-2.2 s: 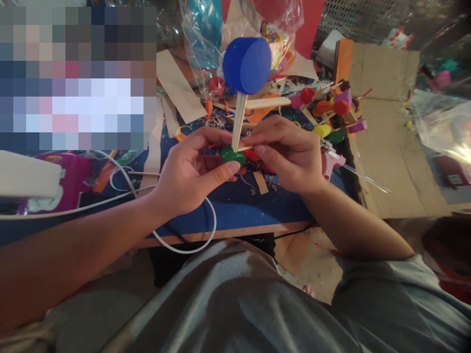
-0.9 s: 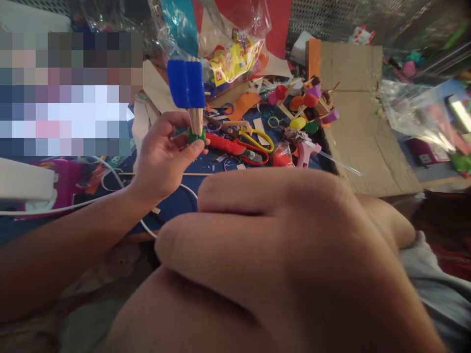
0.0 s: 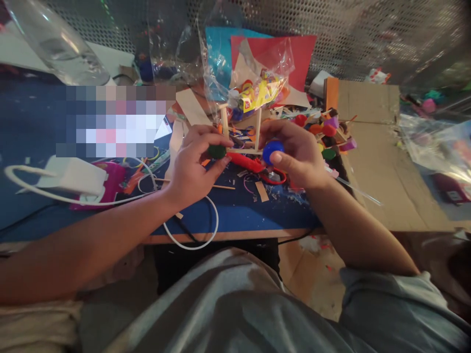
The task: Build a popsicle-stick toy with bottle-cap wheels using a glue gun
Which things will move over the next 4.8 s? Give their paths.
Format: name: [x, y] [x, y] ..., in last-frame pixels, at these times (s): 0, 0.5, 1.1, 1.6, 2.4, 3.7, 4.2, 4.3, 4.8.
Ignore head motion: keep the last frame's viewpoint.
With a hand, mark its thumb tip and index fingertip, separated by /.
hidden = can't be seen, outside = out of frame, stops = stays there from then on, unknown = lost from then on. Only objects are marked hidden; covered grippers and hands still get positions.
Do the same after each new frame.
popsicle-stick toy with green and blue bottle-cap wheels: [241, 150] [240, 159] [231, 163] [230, 159] [237, 164] stops
short piece of joined wooden sticks: [258, 127] [259, 140] [258, 152] [265, 144] [275, 165] [269, 174] [264, 174] [262, 173] [270, 183]
left hand: [229, 158]/[232, 146] [241, 166]/[229, 142] [245, 172]/[233, 157] [242, 166]/[227, 148] [247, 180]/[229, 151] [247, 172]/[230, 160] [243, 173]/[231, 163] [245, 173]/[231, 162] [248, 177]/[235, 163]
right hand: [256, 170]/[251, 137] [253, 162]/[251, 148] [247, 167]/[248, 158] [257, 154]/[251, 149] [238, 176]/[243, 170] [243, 173]/[243, 169] [244, 173]/[246, 176] [243, 173]/[247, 176] [245, 174]/[242, 176]

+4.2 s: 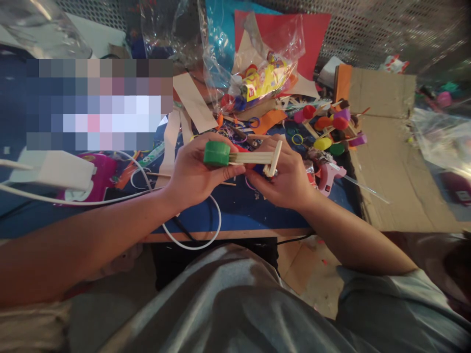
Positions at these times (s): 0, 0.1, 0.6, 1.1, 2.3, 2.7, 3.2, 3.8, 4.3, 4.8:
popsicle-stick toy with green and blue bottle-cap wheels: [241, 159] [242, 157] [238, 158] [237, 157] [234, 160] [232, 162] [233, 159] [233, 154] [235, 151] [239, 150]
short piece of joined wooden sticks: [269, 171] [267, 170] [276, 181] [275, 179] [275, 179] [272, 175] [285, 164] [275, 173] stops
left hand: [246, 169]/[232, 158] [247, 169]/[232, 157] [252, 174]/[237, 157] [253, 172]/[236, 159] [253, 173]/[234, 158] [250, 171]/[235, 162] [248, 169]/[232, 156] [248, 162]/[239, 150] [255, 166]/[239, 166] [249, 162]/[237, 170]
right hand: [246, 169]/[249, 172] [246, 169]/[249, 173] [248, 170]/[244, 172] [250, 166]/[243, 167] [251, 166]/[246, 166] [250, 161]/[251, 168] [262, 154]/[265, 166] [237, 177]/[245, 162] [247, 168]/[243, 176] [241, 169]/[241, 176]

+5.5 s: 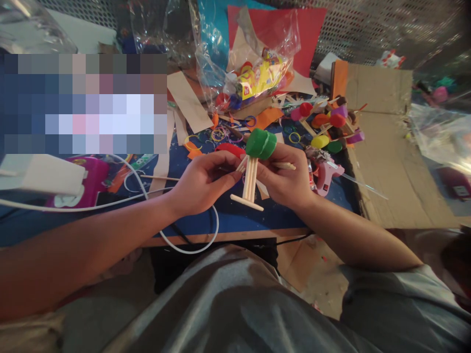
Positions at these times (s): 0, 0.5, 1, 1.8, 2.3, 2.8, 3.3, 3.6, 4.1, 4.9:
popsicle-stick toy with green and blue bottle-cap wheels: [250, 165] [248, 176] [243, 181] [251, 162] [241, 168] [249, 163] stops
short piece of joined wooden sticks: [283, 166] hidden hidden [294, 165] [273, 168] [271, 166] [273, 164] [274, 164] [275, 164] [276, 168]
left hand: [255, 180]/[240, 177] [245, 177]/[241, 177] [245, 183]/[238, 186] [239, 185]/[243, 176] [241, 189]/[245, 195] [247, 191]/[252, 192] [252, 189]/[251, 194] [255, 189]/[254, 192] [253, 192]/[254, 193] [249, 184]/[243, 189]
right hand: [239, 169]/[250, 170] [231, 186]/[233, 182] [231, 186]/[223, 182] [243, 163]/[248, 168] [234, 172]/[239, 180] [236, 171]/[244, 177] [242, 167]/[245, 178] [244, 167]/[248, 177] [242, 167]/[248, 176] [249, 160]/[237, 174]

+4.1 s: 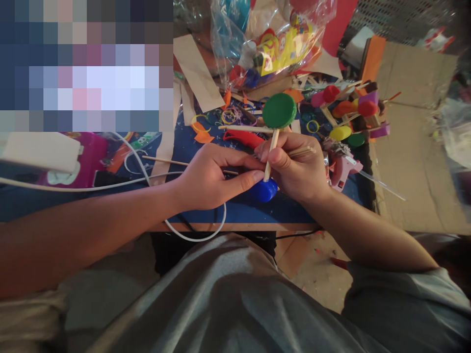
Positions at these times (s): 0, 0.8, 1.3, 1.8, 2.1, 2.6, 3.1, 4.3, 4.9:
popsicle-stick toy with green and blue bottle-cap wheels: [272, 149] [269, 152] [265, 152] [266, 153] [263, 154] [261, 155] [262, 155] stops
short piece of joined wooden sticks: [302, 151] [302, 156] [298, 156] [296, 156] [294, 157] [290, 159] [291, 161] [293, 157] [292, 162]
left hand: [268, 181]/[269, 184] [265, 173]/[256, 178] [261, 176]/[255, 179] [260, 175]/[251, 181] [257, 178]/[248, 181] [249, 177]/[250, 184] [250, 178]/[248, 183] [255, 177]/[249, 178] [261, 176]/[248, 182]
right hand: [264, 151]/[263, 164] [271, 144]/[252, 160] [266, 144]/[247, 158] [267, 143]/[252, 163] [261, 145]/[249, 165] [256, 152]/[247, 166] [255, 154]/[248, 169] [259, 147]/[244, 163] [258, 155]/[249, 170]

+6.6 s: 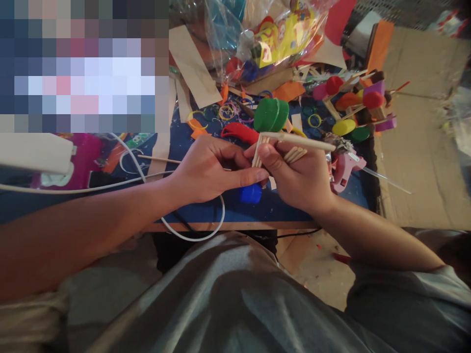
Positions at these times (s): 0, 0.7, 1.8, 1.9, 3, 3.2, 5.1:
popsicle-stick toy with green and blue bottle-cap wheels: [259, 150] [264, 145] [217, 88] [218, 87] [226, 91] [245, 106] [253, 122]
red utility knife: [242, 132] [242, 132] [242, 132] [242, 132] [399, 59] hidden hidden
short piece of joined wooden sticks: [295, 154] [300, 144] [256, 169] stops
left hand: [270, 178]/[250, 176] [274, 158]/[267, 171] [218, 107]/[223, 116] [220, 104]/[223, 116] [241, 146]/[241, 116] [260, 160]/[256, 130] [256, 193]/[266, 128]
right hand: [256, 145]/[252, 170] [265, 133]/[259, 158] [266, 138]/[251, 127] [272, 137]/[257, 133] [305, 108]/[321, 105] [342, 97]/[342, 102] unknown

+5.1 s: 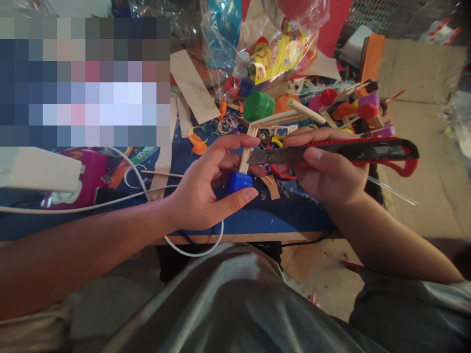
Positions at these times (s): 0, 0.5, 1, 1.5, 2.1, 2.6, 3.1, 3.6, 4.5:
popsicle-stick toy with green and blue bottle-cap wheels: [249, 141] [251, 142] [252, 138] [250, 141] [254, 146] [256, 150] [258, 147] [256, 142] [257, 149]
red utility knife: hidden [335, 147] [342, 145] [347, 155] [332, 146] [330, 144] [331, 143] [336, 144] [335, 146]
left hand: [255, 208]/[261, 147] [256, 211]/[264, 151] [254, 208]/[262, 150] [254, 212]/[262, 143] [256, 212]/[271, 153] [255, 215]/[277, 160] [255, 212]/[276, 156] [255, 210]/[274, 151] [257, 219]/[274, 156]

